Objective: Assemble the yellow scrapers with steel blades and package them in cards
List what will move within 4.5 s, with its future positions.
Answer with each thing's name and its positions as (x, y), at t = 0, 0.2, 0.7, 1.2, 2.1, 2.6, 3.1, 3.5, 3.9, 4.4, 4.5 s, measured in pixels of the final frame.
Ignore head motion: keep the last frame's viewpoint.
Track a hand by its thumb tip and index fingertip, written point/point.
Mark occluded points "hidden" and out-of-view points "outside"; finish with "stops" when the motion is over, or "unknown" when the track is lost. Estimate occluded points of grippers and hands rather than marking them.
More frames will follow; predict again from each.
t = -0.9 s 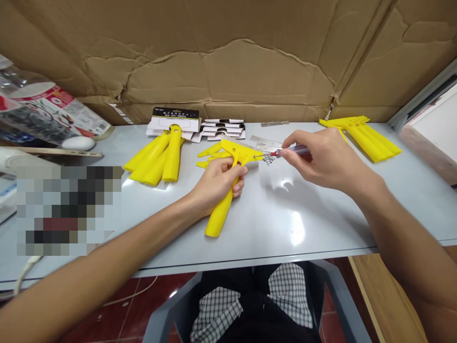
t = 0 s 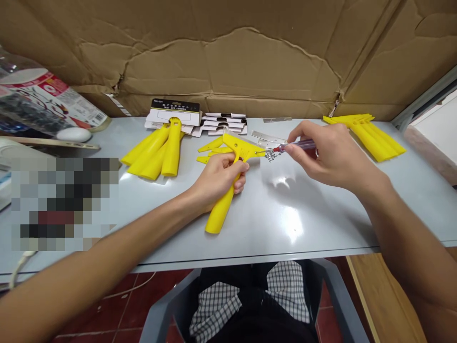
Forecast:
yellow scraper: (228, 184) (228, 183) (229, 184) (228, 184) (229, 184) (229, 184) (230, 184) (231, 184) (234, 175) (233, 182) (234, 182)
small clear-handled screwdriver: (288, 147) (288, 145) (288, 147) (287, 148) (288, 153) (293, 157) (316, 138) (313, 140) (315, 139) (312, 137) (310, 136)
left hand: (252, 168)/(241, 170) (253, 167)/(241, 169) (252, 167)/(242, 169) (251, 168)/(241, 171) (251, 170)/(242, 173) (251, 168)/(244, 172) (256, 168)/(246, 173) (256, 169)/(248, 173) (245, 148)/(249, 155) (256, 171)/(248, 138) (257, 170)/(250, 140)
right hand: (289, 149)/(290, 147) (293, 150)/(289, 146) (290, 150)/(287, 148) (290, 151)/(289, 150) (287, 155)/(284, 155) (294, 162)/(281, 158) (315, 143)/(310, 137) (311, 144)/(310, 140) (310, 143)/(312, 138) (309, 137)/(306, 132) (308, 138)/(303, 136)

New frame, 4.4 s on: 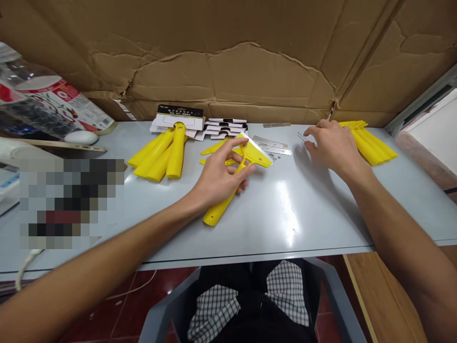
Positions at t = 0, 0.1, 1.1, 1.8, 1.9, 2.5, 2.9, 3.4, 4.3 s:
yellow scraper: (235, 184) (235, 184) (235, 186) (235, 188) (235, 188) (235, 188) (235, 188) (243, 176) (235, 181)
left hand: (257, 173)/(249, 142) (257, 173)/(251, 145) (259, 171)/(259, 169) (260, 173)/(262, 171) (260, 173)/(262, 170) (260, 174)/(262, 173) (260, 175)/(262, 173) (253, 176)/(264, 167) (254, 161)/(249, 153)
right hand: (307, 142)/(304, 137) (305, 143)/(301, 141) (283, 153)/(280, 156) (267, 167)/(267, 170) (268, 167)/(267, 170) (264, 168)/(270, 163) (264, 168)/(270, 160) (264, 164)/(272, 157) (283, 154)/(282, 155)

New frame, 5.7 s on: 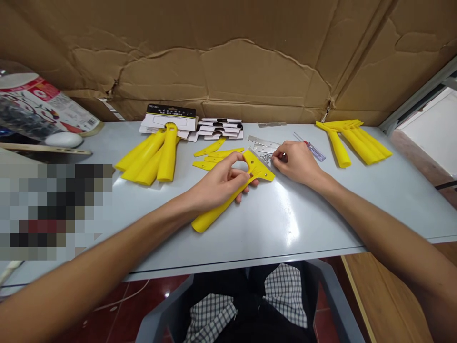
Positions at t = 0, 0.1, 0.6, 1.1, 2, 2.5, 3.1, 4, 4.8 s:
small clear-handled screwdriver: (312, 150) (312, 150) (312, 150) (312, 150) (312, 150) (310, 145) (292, 150) (284, 158) (281, 155)
small steel screw: hidden (273, 158) (256, 164) (256, 165) (257, 167) (254, 164) stops
left hand: (253, 175)/(249, 166) (253, 176)/(250, 166) (254, 175)/(250, 167) (257, 179)/(253, 167) (262, 183)/(257, 175) (253, 170)/(252, 164) (251, 169)/(251, 164) (251, 171)/(249, 165) (256, 175)/(250, 166)
right hand: (276, 159)/(273, 162) (277, 159)/(274, 163) (261, 163)/(257, 166) (260, 166)/(258, 170) (255, 168)/(264, 168) (305, 149)/(305, 141) (291, 155)/(282, 153) (283, 163)/(272, 163) (285, 154)/(272, 157)

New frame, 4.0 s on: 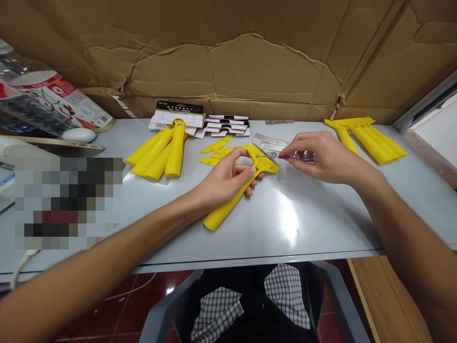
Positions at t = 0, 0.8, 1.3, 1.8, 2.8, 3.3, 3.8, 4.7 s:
right hand: (291, 160)/(279, 160) (294, 150)/(281, 153) (294, 152)/(282, 155) (293, 160)/(278, 165) (296, 155)/(280, 155) (294, 158)/(286, 149) (290, 153)/(291, 152) (295, 159)/(281, 151)

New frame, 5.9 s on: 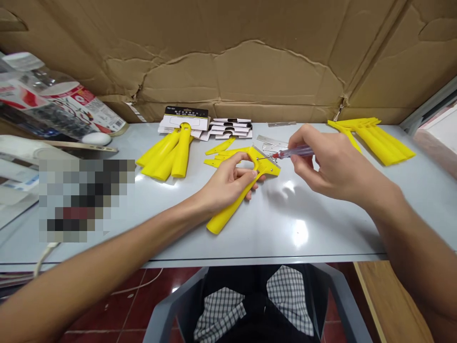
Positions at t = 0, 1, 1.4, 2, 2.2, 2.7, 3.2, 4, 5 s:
right hand: (297, 161)/(285, 153) (294, 161)/(285, 154) (294, 164)/(284, 152) (293, 161)/(282, 156) (288, 157)/(285, 159) (288, 156)/(292, 155) (290, 155)/(292, 155) (292, 162)/(288, 156) (292, 164)/(285, 158)

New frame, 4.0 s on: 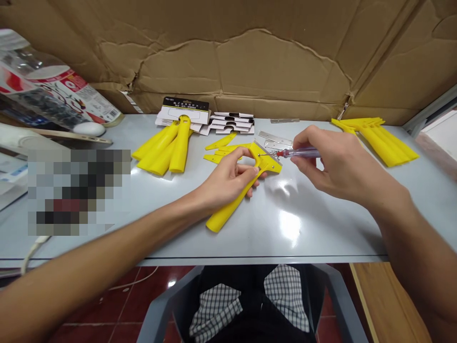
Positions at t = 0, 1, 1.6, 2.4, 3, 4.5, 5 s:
yellow scraper: (242, 190) (242, 190) (241, 191) (244, 187) (259, 175) (283, 156) (278, 162)
small clear-handled screwdriver: (293, 153) (294, 153) (298, 155) (318, 142) (323, 149) stops
left hand: (261, 168)/(259, 161) (261, 168)/(258, 162) (264, 171)/(260, 164) (259, 165)/(260, 159) (261, 153)/(257, 143) (218, 127)/(219, 123) unknown
right hand: (297, 160)/(293, 154) (296, 162)/(290, 156) (294, 154)/(299, 157) (317, 150)/(310, 144) (279, 154)/(282, 165) (280, 149)/(281, 154) (273, 157)/(278, 156)

